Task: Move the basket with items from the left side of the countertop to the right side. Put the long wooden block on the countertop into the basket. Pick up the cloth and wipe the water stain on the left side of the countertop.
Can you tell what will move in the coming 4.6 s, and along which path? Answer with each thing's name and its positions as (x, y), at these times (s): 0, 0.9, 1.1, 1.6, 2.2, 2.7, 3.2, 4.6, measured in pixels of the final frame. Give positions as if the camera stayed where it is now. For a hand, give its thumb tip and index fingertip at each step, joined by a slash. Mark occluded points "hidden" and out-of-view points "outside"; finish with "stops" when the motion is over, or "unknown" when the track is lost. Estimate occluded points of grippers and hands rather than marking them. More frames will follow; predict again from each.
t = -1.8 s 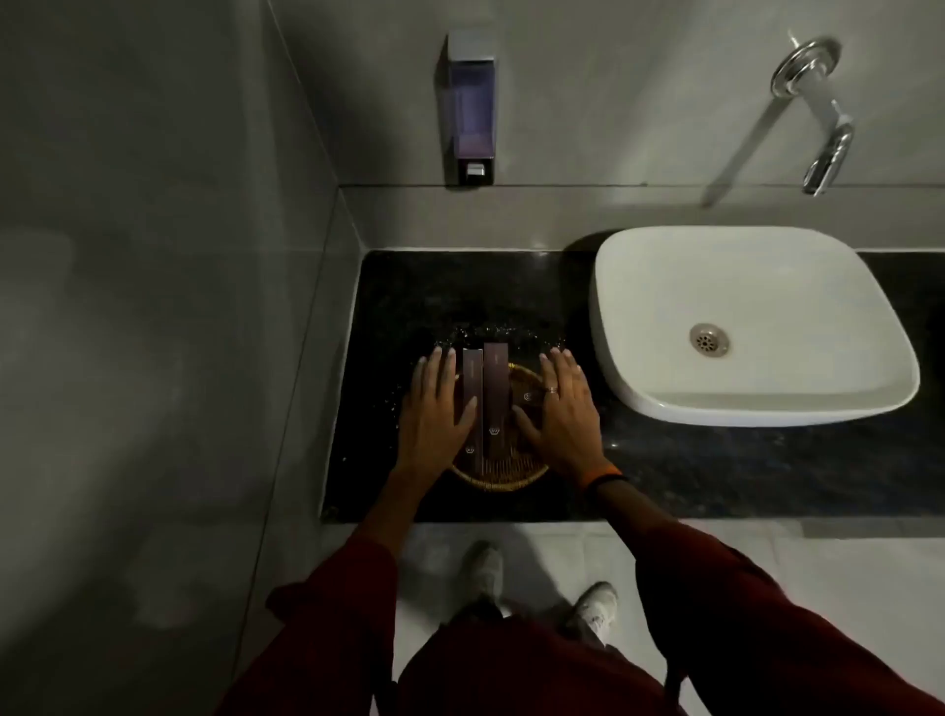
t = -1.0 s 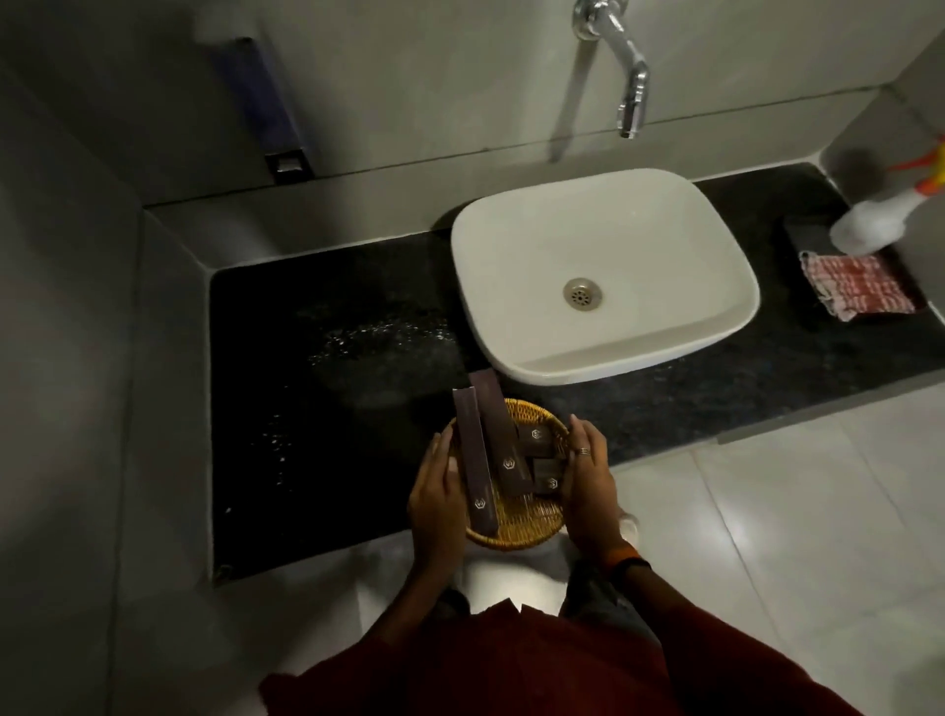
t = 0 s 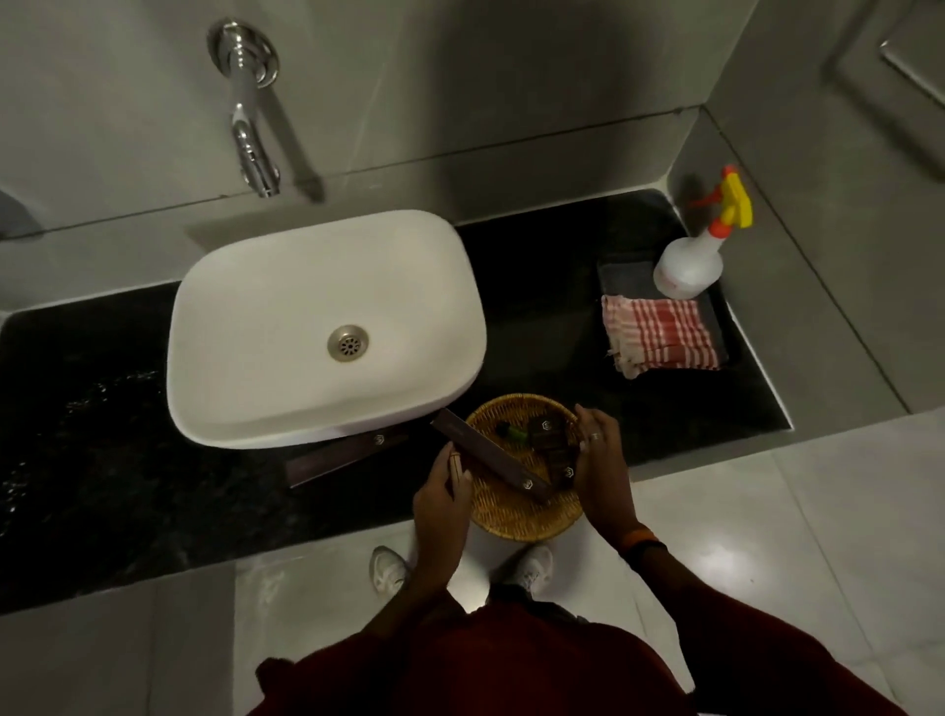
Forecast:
round wicker basket with small items: (521, 466) (549, 404) stops
wide long brown block: (344, 453) (344, 453) (344, 453) (339, 455) (385, 463) (503, 473) (567, 391) (538, 382)
narrow long brown block: (492, 456) (516, 387) (508, 386) (510, 392) (510, 392) (510, 392) (526, 386) (516, 379)
left hand: (464, 473)/(447, 443) (495, 399)/(477, 360) (494, 403)/(476, 369) (403, 462)/(406, 425) (406, 474)/(394, 440) (479, 437)/(464, 411) (521, 400)/(513, 373) (638, 331)/(636, 317)
right hand: (582, 441)/(581, 409) (524, 410)/(539, 407) (522, 403)/(528, 413) (534, 409)/(529, 397) (527, 440)/(516, 429) (502, 448)/(501, 418) (575, 390)/(574, 379) (672, 320)/(666, 318)

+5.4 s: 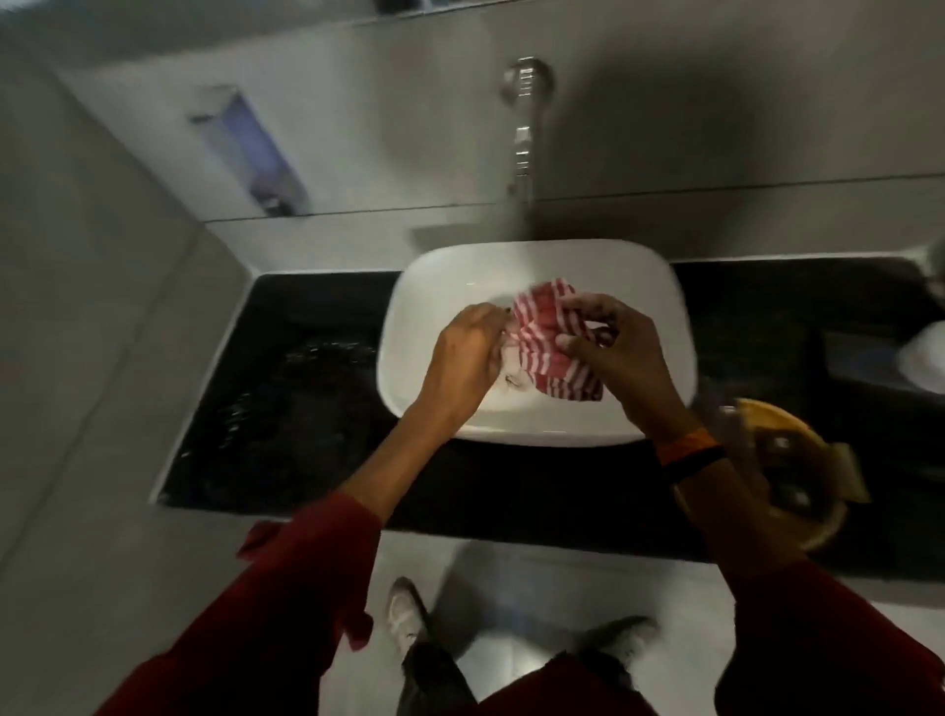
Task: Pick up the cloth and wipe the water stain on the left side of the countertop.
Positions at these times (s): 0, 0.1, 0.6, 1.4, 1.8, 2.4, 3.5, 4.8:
red and white checked cloth: (554, 341) (446, 379) (356, 454) (374, 362) (316, 345) (327, 352) (235, 483) (307, 411)
left hand: (496, 343)/(509, 325) (394, 381)/(410, 365) (329, 482)/(343, 448) (314, 458)/(309, 419) (309, 455)/(305, 417) (337, 351)/(344, 324) (239, 457)/(211, 461) (272, 400)/(278, 392)
right hand: (561, 341)/(565, 306) (454, 381)/(458, 344) (383, 470)/(391, 454) (343, 361)/(388, 339) (287, 368)/(303, 329) (349, 411)/(379, 383) (335, 419)/(355, 389) (339, 394)/(342, 380)

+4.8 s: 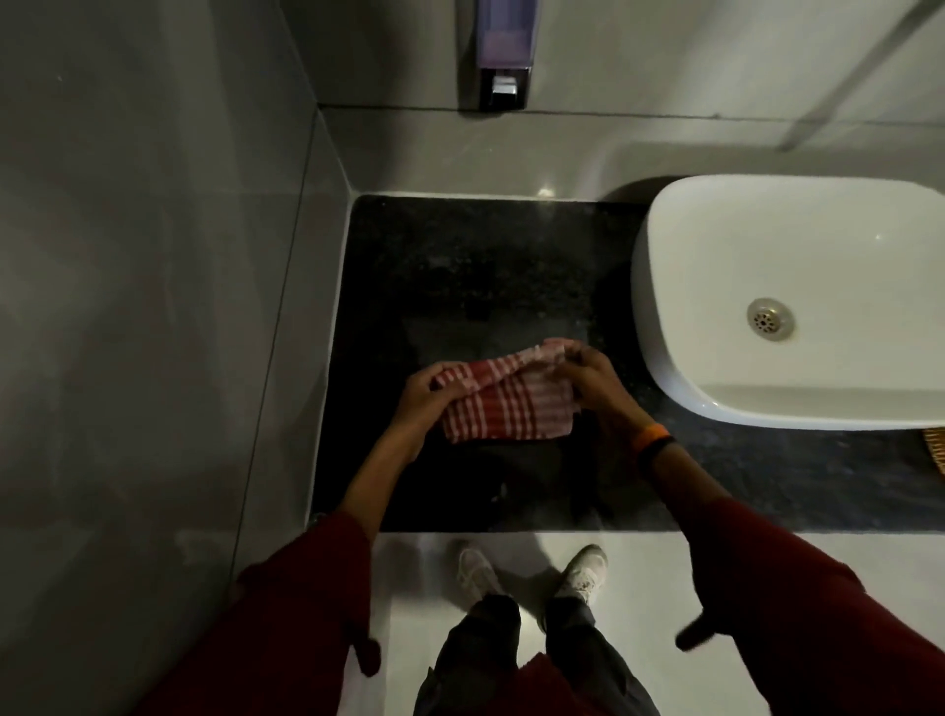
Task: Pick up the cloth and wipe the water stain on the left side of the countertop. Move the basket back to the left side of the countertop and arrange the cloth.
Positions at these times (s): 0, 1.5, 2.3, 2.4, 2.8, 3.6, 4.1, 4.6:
round wicker basket with small items: (936, 449) outside outside (924, 554) (615, 511) (517, 442) stops
wide long brown block: hidden outside outside (886, 528) (612, 499) (526, 433) stops
narrow long brown block: hidden outside (924, 509) (860, 521) (582, 488) (496, 427) stops
red and white checked cloth: (506, 394) (508, 322) (508, 322) (508, 322) (508, 322) (508, 322) (515, 299) (882, 291)
left hand: (469, 384)/(467, 371) outside (900, 521)/(900, 486) (835, 535)/(837, 494) (539, 503)/(537, 458) (457, 359)/(445, 330) (496, 283)/(498, 278) (852, 283)/(877, 246)
right hand: (554, 372)/(545, 351) outside outside outside (687, 499)/(680, 490) (570, 358)/(582, 342) (548, 284)/(550, 272) outside/(943, 264)

